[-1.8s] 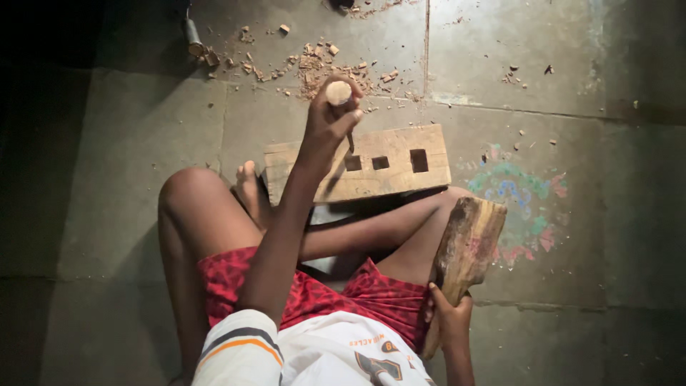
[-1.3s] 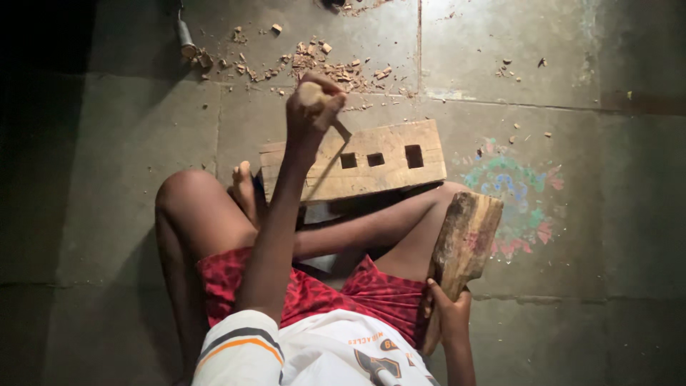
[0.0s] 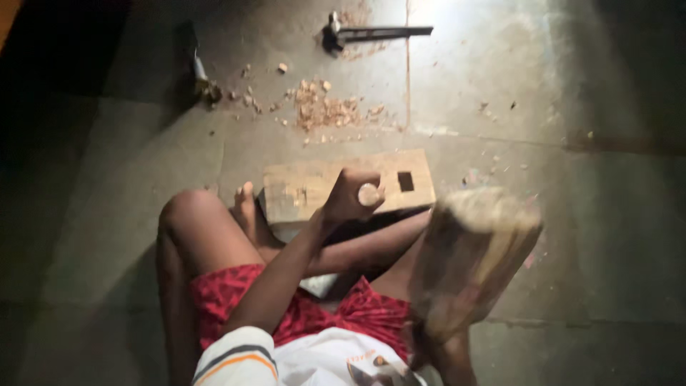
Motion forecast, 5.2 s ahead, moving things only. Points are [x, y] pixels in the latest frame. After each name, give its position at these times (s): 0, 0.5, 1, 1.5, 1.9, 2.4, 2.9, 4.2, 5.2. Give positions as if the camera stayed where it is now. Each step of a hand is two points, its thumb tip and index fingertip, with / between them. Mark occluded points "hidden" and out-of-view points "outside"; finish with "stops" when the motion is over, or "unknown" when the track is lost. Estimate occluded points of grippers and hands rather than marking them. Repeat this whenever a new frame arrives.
wood-handled chisel: [367, 194] [368, 191] [380, 194] [378, 179] [376, 167] [368, 163] [375, 159] [360, 164] [378, 214]
wooden mallet: [472, 268] [452, 237] [440, 214] [407, 221] [437, 245] [432, 271] [434, 251] [407, 244] [403, 245]
left hand: [381, 189]/[370, 194] [386, 192]/[378, 184] [393, 193]/[387, 187] [388, 182]/[393, 181] [393, 168]/[386, 165] [387, 165]/[379, 161] [393, 160]/[386, 154] [388, 167]/[377, 165] [404, 217]/[400, 209]
right hand: [413, 320]/[419, 305] [416, 276]/[429, 255] [405, 265]/[417, 244] [385, 271]/[391, 254] [410, 271]/[416, 255] [411, 256]/[415, 242] [400, 275]/[401, 263] [386, 280]/[385, 283] [383, 280]/[388, 277]

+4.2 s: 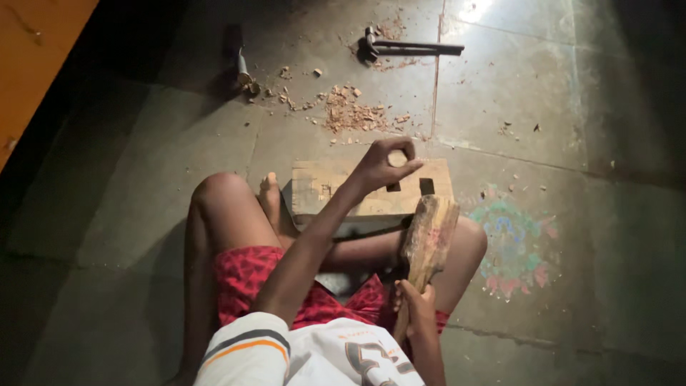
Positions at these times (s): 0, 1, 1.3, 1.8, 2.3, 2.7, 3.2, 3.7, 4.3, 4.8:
wood-handled chisel: [394, 161] [404, 213] [388, 143] [369, 151] [400, 142] [390, 143] [368, 145] [394, 152] [398, 160] [401, 167]
wooden mallet: [427, 249] [422, 250] [418, 242] [418, 241] [419, 238] [418, 240] [417, 241] [416, 247] [409, 220] [448, 215]
left hand: [422, 167]/[410, 164] [430, 219]/[427, 210] [408, 135]/[401, 140] [394, 141]/[384, 143] [410, 149]/[403, 129] [403, 152]/[396, 136] [395, 143]/[378, 134] [410, 153]/[408, 143] [409, 157]/[405, 159] [411, 161]/[405, 161]
right hand: [401, 282]/[400, 284] [399, 281]/[403, 279] [396, 279]/[402, 276] [396, 280]/[404, 277] [395, 276]/[403, 274] [395, 276]/[403, 274] [394, 276]/[402, 274] [394, 287]/[403, 280] [387, 286]/[396, 268] [415, 266]/[429, 250]

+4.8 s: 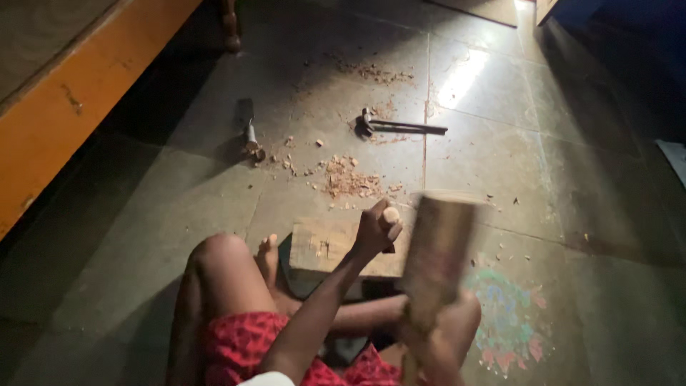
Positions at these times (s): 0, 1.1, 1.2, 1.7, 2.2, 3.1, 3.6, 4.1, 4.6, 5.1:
wood-handled chisel: [388, 220] [385, 222] [381, 222] [408, 242] [383, 211] [318, 198] [347, 207] [357, 211] [348, 205] [354, 212]
wooden mallet: [435, 263] [441, 298] [423, 302] [422, 295] [420, 287] stops
left hand: [396, 215]/[391, 215] [408, 235]/[398, 226] [409, 230]/[392, 234] [424, 248]/[418, 243] [401, 205]/[391, 207] [317, 170]/[316, 183] [350, 180]/[346, 191] [363, 188]/[356, 197] [354, 179]/[347, 183] [366, 194]/[361, 201]
right hand: [410, 317]/[422, 299] [414, 340]/[424, 321] [408, 343]/[420, 322] [405, 340]/[411, 323] [406, 332]/[413, 319] stops

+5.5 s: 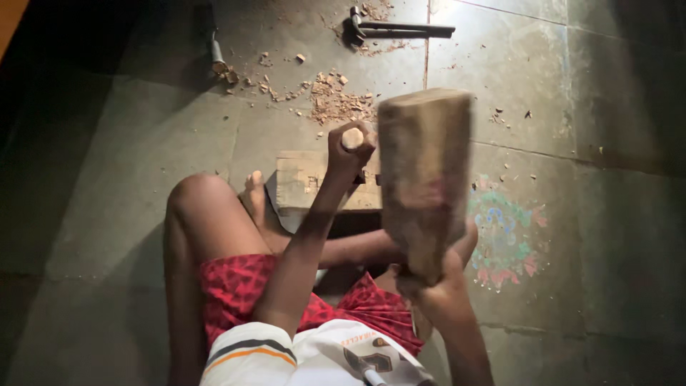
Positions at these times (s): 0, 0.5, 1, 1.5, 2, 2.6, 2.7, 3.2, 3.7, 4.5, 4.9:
wood-handled chisel: [354, 148] [365, 151] [374, 153] [378, 153] [383, 153] [344, 154] [342, 148] [389, 172] [413, 177] [411, 170] [345, 142]
wooden mallet: [424, 188] [411, 174] [453, 163] [438, 183] [545, 159] [438, 203] [426, 215] [417, 215] [418, 226] [416, 228] [415, 213]
left hand: [375, 135]/[370, 143] [388, 148]/[386, 142] [393, 149]/[388, 146] [404, 158]/[401, 150] [402, 150]/[394, 149] [360, 150]/[352, 150] [362, 141]/[354, 141] [409, 177]/[409, 161] [434, 181]/[433, 174] [439, 170]/[435, 165] [369, 137]/[364, 132]
right hand: [398, 276]/[402, 259] [392, 264]/[399, 246] [410, 257]/[420, 234] [401, 267]/[420, 249] [436, 247]/[450, 242] [415, 252]/[417, 251] [407, 260]/[410, 258] [397, 253]/[405, 246] stops

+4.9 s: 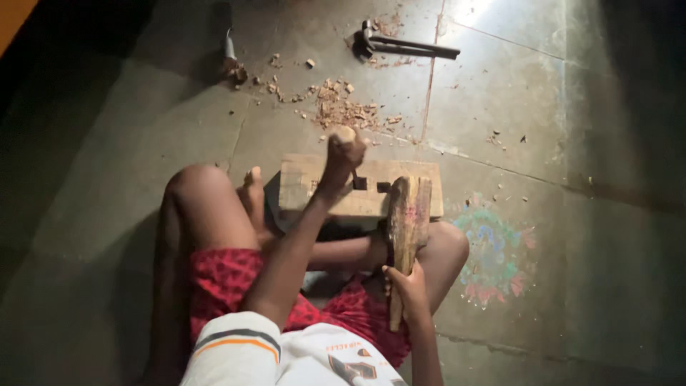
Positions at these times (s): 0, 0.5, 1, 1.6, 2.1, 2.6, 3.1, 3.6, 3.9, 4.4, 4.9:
wood-handled chisel: [348, 150] [410, 195] [407, 193] [405, 191] [407, 179] [392, 177] [389, 186] [407, 183] [399, 187] [360, 136] [371, 147]
wooden mallet: [407, 228] [438, 249] [465, 244] [485, 230] [488, 230] stops
metal claw hammer: [407, 45] [407, 45] [407, 45] [407, 45] [407, 45] [413, 76] [351, 123] [400, 86] [507, 119] [467, 303] [454, 236]
left hand: [373, 149]/[368, 142] [437, 203]/[435, 189] [437, 200]/[429, 197] [436, 192]/[422, 194] [431, 163]/[419, 160] [439, 150]/[428, 148] [440, 164]/[429, 162] [437, 185]/[425, 185] [429, 193]/[418, 191] [381, 128]/[374, 128] [392, 148]/[383, 153]
right hand: [386, 267]/[394, 257] [408, 284]/[411, 288] [458, 285]/[451, 287] [479, 257]/[487, 257] [382, 86]/[384, 64] [360, 101]/[371, 86] [348, 120]/[350, 116] [391, 87]/[397, 89] [482, 158]/[468, 175] [447, 326]/[433, 335] [428, 286]/[414, 292]

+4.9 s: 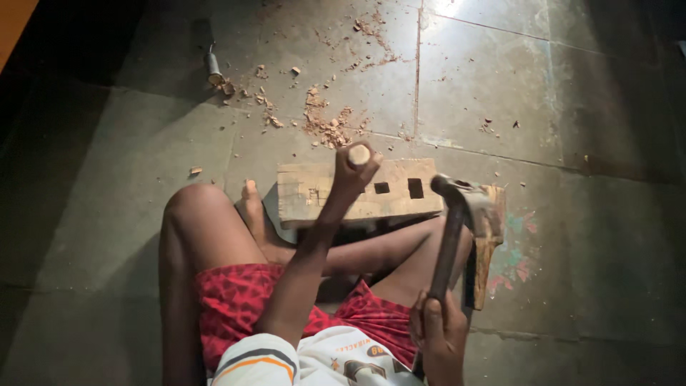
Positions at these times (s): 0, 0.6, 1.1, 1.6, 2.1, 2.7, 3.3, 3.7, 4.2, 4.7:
wood-handled chisel: [359, 161] [386, 173] [384, 171] [363, 171] [395, 174] [410, 201] [349, 162] [344, 162] [343, 163] [362, 169]
metal claw hammer: [449, 249] [481, 239] [511, 259] [471, 245] [433, 276] [437, 282] [438, 272] stops
left hand: [380, 159]/[372, 165] [400, 176]/[393, 165] [399, 174]/[392, 164] [383, 168]/[374, 163] [411, 177]/[403, 171] [437, 197]/[433, 187] [370, 154]/[360, 160] [364, 147]/[356, 158] [358, 146]/[350, 156] [384, 163]/[373, 172]
right hand: [433, 298]/[420, 306] [435, 270]/[427, 268] [456, 285]/[443, 273] [453, 277]/[442, 286] [430, 293]/[423, 304] [433, 290]/[425, 303] [438, 286]/[428, 301] stops

